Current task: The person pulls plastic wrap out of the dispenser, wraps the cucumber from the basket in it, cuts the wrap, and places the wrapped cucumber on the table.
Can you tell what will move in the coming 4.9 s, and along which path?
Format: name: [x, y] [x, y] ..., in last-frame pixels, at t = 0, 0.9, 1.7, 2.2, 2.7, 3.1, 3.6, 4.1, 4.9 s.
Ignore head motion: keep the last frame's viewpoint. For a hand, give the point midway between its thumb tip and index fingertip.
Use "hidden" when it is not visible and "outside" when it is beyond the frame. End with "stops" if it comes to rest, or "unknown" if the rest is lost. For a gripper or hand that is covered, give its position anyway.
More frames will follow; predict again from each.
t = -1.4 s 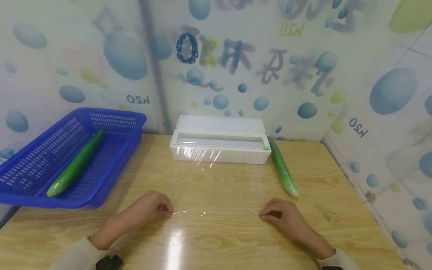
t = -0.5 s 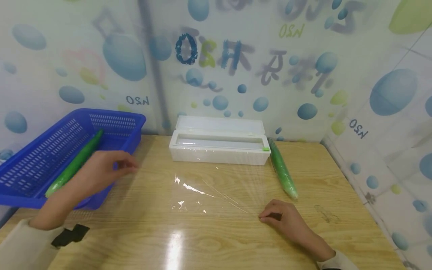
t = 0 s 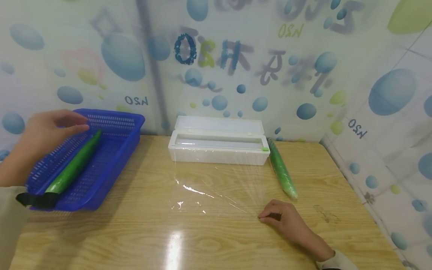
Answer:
green cucumber: [76, 166] [76, 166] [76, 166] [86, 159] [91, 159] [90, 158] [85, 154] [88, 141] [125, 127]
left hand: [84, 124] [74, 134] [78, 153] [82, 161] [83, 164] [84, 162] [83, 153] [87, 138] [120, 128]

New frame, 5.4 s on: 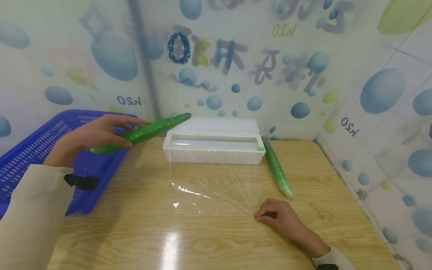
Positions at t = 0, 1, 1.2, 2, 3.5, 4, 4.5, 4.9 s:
green cucumber: [142, 133] [193, 157] [202, 165] [214, 182] [217, 191] stops
left hand: [136, 135] [186, 158] [194, 165] [208, 183] [209, 192] [205, 191] [170, 207] [163, 212]

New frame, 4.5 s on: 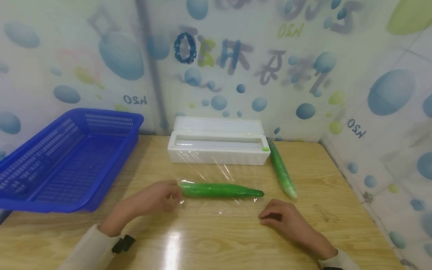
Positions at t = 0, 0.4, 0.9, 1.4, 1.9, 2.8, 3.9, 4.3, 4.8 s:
clear plastic wrap sheet: [219, 184] [218, 183] [219, 181] [220, 179] [219, 175] [219, 174] [218, 173] stops
left hand: [175, 205] [168, 211] [172, 201] [174, 190] [173, 189] [174, 182] [175, 175] [179, 184] [178, 184]
right hand: [257, 221] [258, 219] [258, 218] [259, 214] [259, 200] [256, 184] [253, 193] [253, 190] [253, 184]

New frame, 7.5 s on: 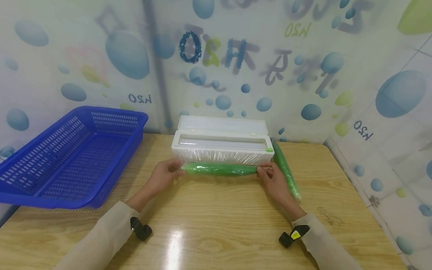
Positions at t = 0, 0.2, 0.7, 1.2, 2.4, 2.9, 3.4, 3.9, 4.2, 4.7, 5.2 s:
left hand: [181, 169] [180, 168] [181, 167] [182, 166] [182, 169] [179, 165] [216, 149] [249, 148] [255, 148] [264, 149] [265, 150]
right hand: [256, 167] [255, 168] [254, 168] [254, 168] [253, 169] [262, 163] [262, 151] stops

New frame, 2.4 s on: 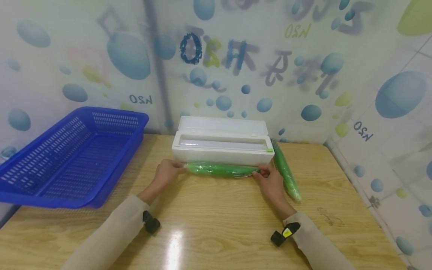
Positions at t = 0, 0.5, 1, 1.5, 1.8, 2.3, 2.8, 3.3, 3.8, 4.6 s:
small green slide cutter: [270, 150] [270, 150] [270, 150] [270, 150] [270, 150] [270, 150] [270, 150] [268, 150] [267, 149] [259, 149]
left hand: [182, 169] [179, 166] [217, 150] [249, 148] [255, 149] [264, 150] [265, 151] [263, 151] [262, 150] [254, 150]
right hand: [253, 170] [263, 163] [262, 152] stops

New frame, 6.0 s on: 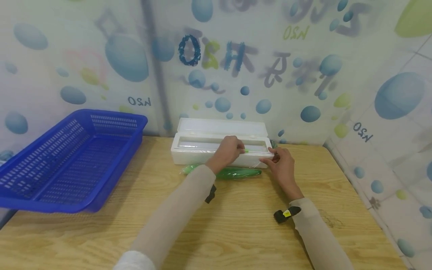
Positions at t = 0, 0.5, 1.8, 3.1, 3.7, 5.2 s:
small green slide cutter: [246, 151] [240, 151] [228, 150] [210, 148] [204, 148] [195, 148]
left hand: [241, 151] [235, 151] [223, 150] [206, 148] [199, 148] [189, 147]

